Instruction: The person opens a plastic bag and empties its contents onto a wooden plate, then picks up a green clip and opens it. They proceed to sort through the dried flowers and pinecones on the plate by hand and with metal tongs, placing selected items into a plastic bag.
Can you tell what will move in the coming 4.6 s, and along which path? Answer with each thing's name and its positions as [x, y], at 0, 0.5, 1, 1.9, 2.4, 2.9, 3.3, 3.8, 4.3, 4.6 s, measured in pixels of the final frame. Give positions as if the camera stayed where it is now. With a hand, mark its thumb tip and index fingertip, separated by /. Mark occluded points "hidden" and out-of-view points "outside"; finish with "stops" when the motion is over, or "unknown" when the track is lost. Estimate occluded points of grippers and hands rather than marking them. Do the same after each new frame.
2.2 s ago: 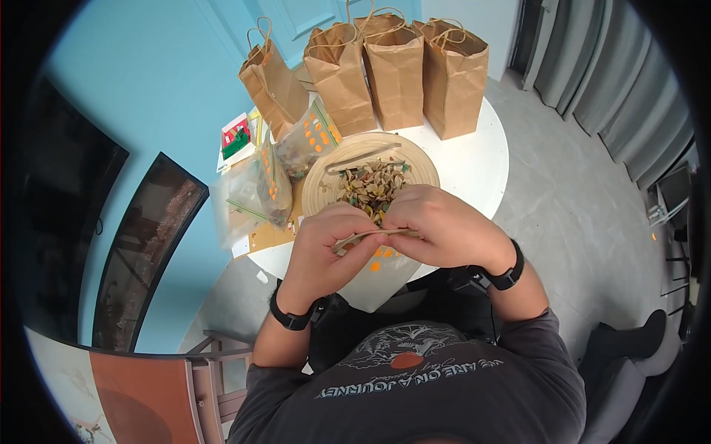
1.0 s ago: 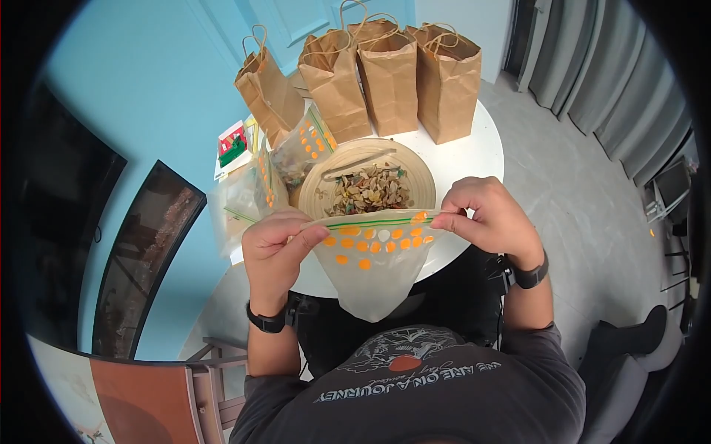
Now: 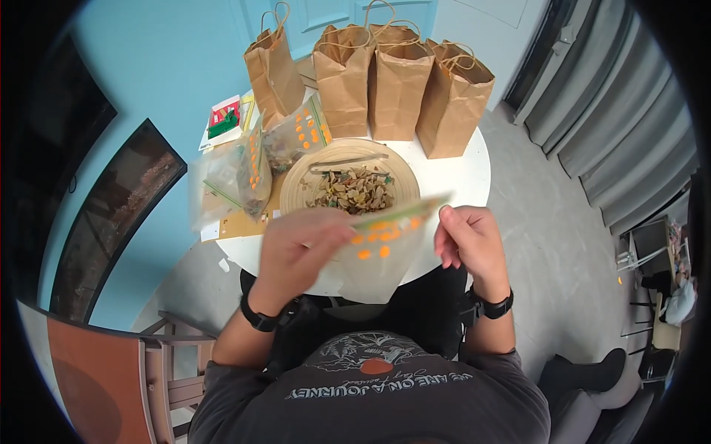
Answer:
nearly empty zip bag with orange dots: [378, 250] [376, 264] [320, 291] [218, 289] [220, 271] [244, 235] [264, 227] [293, 228] [275, 235] [268, 234]
filled zip bag with orange dots: [249, 175] [249, 175] [249, 175] [248, 171] [336, 119] [447, 147] [435, 137] stops
left hand: [350, 234]/[352, 222] [382, 270]/[377, 268] [303, 240]/[306, 260] [190, 274]/[197, 289] [186, 255]/[192, 273] [212, 221]/[217, 238] [241, 207]/[244, 221] [277, 213]/[275, 223] [253, 224]/[251, 223] [220, 219]/[218, 216]
right hand: [439, 207]/[439, 245] [393, 234]/[389, 249] [311, 259]/[312, 275] [250, 126]/[275, 138] [341, 74]/[364, 95] [453, 123]/[470, 129] [436, 111]/[447, 111] [309, 212]/[332, 216] [285, 230]/[304, 241] [315, 206]/[330, 210]

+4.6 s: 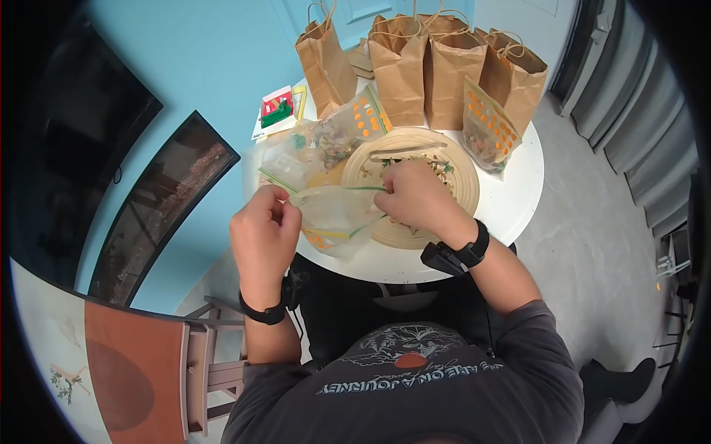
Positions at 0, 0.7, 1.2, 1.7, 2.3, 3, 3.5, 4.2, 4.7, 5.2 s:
nearly empty zip bag with orange dots: [333, 219] [337, 219] [330, 205] [331, 184] [361, 169] [369, 172] [366, 171] [376, 167] stops
pale yellow dried petal: hidden hidden hidden hidden hidden [428, 145] hidden hidden [372, 164] [376, 168]
left hand: [284, 203]/[282, 200] [302, 229]/[311, 214] [301, 215]/[303, 196] [304, 165]/[301, 161] [342, 150]/[341, 140] [360, 155]/[354, 148] [347, 144]/[343, 143] [363, 146]/[357, 146] [360, 142]/[355, 143] [367, 144]/[362, 145]
right hand: [381, 192]/[395, 197] [376, 204]/[380, 196] [362, 200]/[366, 201] [413, 150]/[411, 142] [450, 191]/[443, 188] [429, 159]/[425, 148] [429, 157]/[427, 152] [424, 175]/[419, 166] [410, 176]/[409, 171] [424, 196]/[423, 195]

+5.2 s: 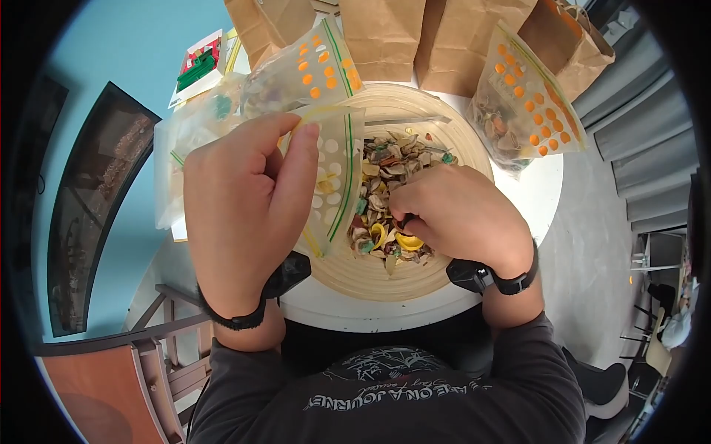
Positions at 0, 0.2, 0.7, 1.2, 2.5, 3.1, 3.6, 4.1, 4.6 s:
dark red dried petal: [398, 220] [395, 194] [347, 189] [308, 182] hidden hidden hidden hidden hidden
small brown pinecone: hidden [405, 222] hidden hidden [402, 217] [405, 213] [490, 151] hidden hidden
left hand: [307, 132]/[297, 131] [307, 132]/[297, 130] [281, 123]/[279, 127] [286, 125]/[282, 132] [291, 124]/[288, 138] [302, 127]/[291, 125] [301, 130]/[292, 126] [298, 126]/[291, 124] [306, 128]/[298, 124]
right hand: [412, 216]/[411, 212] [407, 199]/[402, 192] [385, 207]/[366, 184] [376, 195]/[357, 173] [410, 213]/[406, 206] [418, 215]/[420, 207] [449, 164]/[477, 125] [402, 224]/[406, 211] [389, 188]/[383, 171]

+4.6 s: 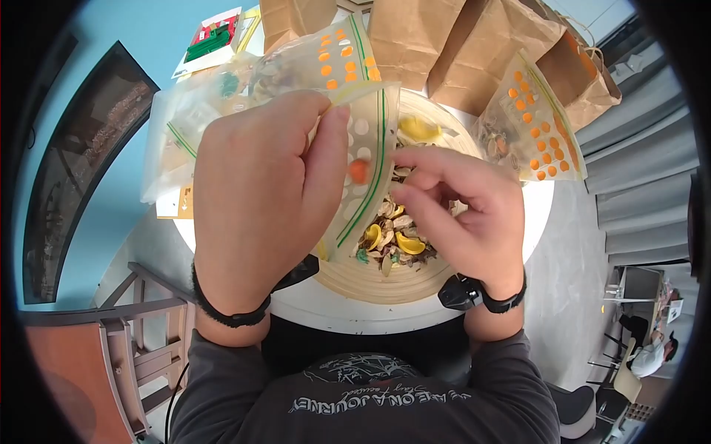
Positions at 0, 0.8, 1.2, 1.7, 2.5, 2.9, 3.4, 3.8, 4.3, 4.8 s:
nearly empty zip bag with orange dots: [361, 164] [360, 163] [364, 168] [328, 142] [362, 167] stops
curled yellow dried peel: [410, 244] [399, 226] [369, 186] hidden hidden hidden hidden hidden hidden hidden
curled yellow dried peel: hidden hidden [432, 243] [429, 217] hidden hidden hidden hidden hidden hidden
left hand: [340, 114]/[329, 109] [337, 111]/[327, 110] [346, 123]/[334, 114] [278, 76]/[264, 78] [341, 113]/[327, 108] stops
right hand: [405, 189]/[403, 171] [419, 220]/[424, 211] [394, 181]/[394, 150] [444, 227]/[438, 209] [441, 168]/[440, 151] [429, 208]/[416, 198] [420, 205]/[425, 199] [410, 204]/[405, 193] [405, 225]/[403, 221] [412, 198]/[410, 190]

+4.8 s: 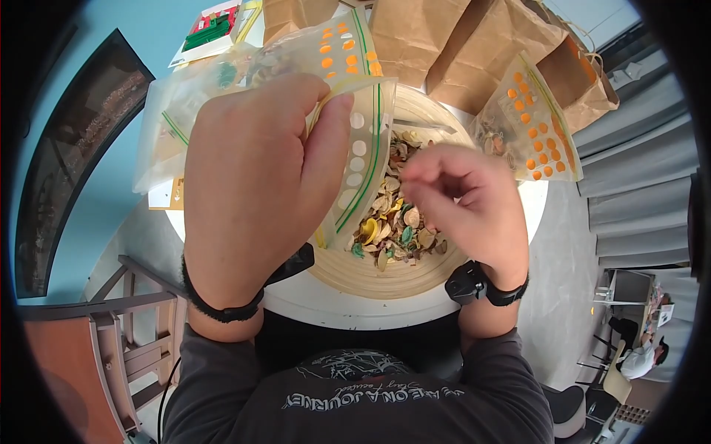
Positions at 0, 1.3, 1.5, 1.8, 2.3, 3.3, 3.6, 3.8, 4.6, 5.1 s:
nearly empty zip bag with orange dots: [360, 158] [363, 159] [362, 157] [361, 154] [318, 111] [309, 124] stops
cream dried flower pod: hidden [383, 222] [386, 207] [399, 190] [426, 168] [440, 175] [434, 185] [433, 188] [447, 179] [449, 191]
left hand: [343, 103]/[327, 95] [346, 103]/[330, 95] [342, 104]/[326, 96] [343, 106]/[326, 93] [375, 162]/[390, 135] [401, 200]/[396, 181] [400, 214]/[394, 196] [401, 215]/[394, 198] [416, 205]/[408, 188] [410, 221]/[412, 201]
right hand: [412, 192]/[409, 184] [396, 221]/[399, 218] [394, 210]/[402, 209] [407, 200]/[404, 181] [433, 180]/[423, 147] [439, 192]/[430, 149] [435, 199]/[427, 159] [437, 200]/[427, 164] [465, 143]/[448, 201] [460, 153]/[448, 226]

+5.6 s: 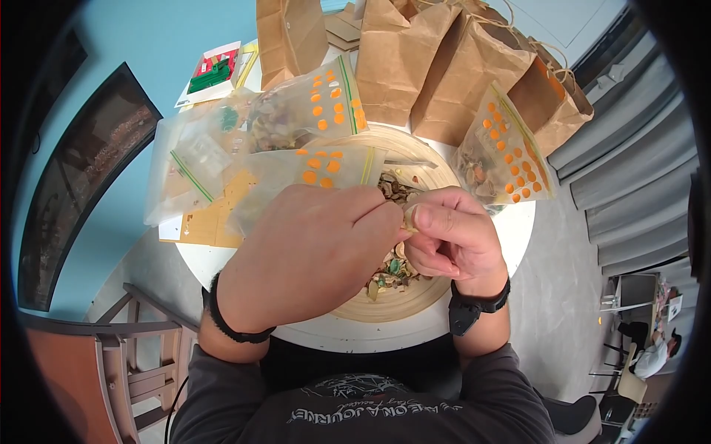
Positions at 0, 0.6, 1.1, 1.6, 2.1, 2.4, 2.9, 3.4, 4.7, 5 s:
cream dried flower pod: [411, 219] [412, 226] [410, 234] [402, 230] [408, 247] [415, 253] [414, 243] [415, 244] [421, 236] [413, 224]
left hand: [384, 244]/[379, 229] [370, 247]/[388, 216] [384, 257]/[400, 216] [383, 255]/[393, 211] [386, 271]/[387, 245] [385, 275]/[376, 256] [381, 277]/[381, 247] [381, 269]/[379, 245] [385, 268]/[388, 238] [376, 257]/[384, 224]
right hand: [417, 198]/[416, 248] [383, 240]/[429, 250] [369, 263]/[420, 254] [370, 271]/[425, 256] [376, 285]/[426, 265] [380, 285]/[416, 269] [376, 256]/[418, 254] [382, 257]/[419, 255] [389, 244]/[422, 242] [379, 235]/[404, 219]

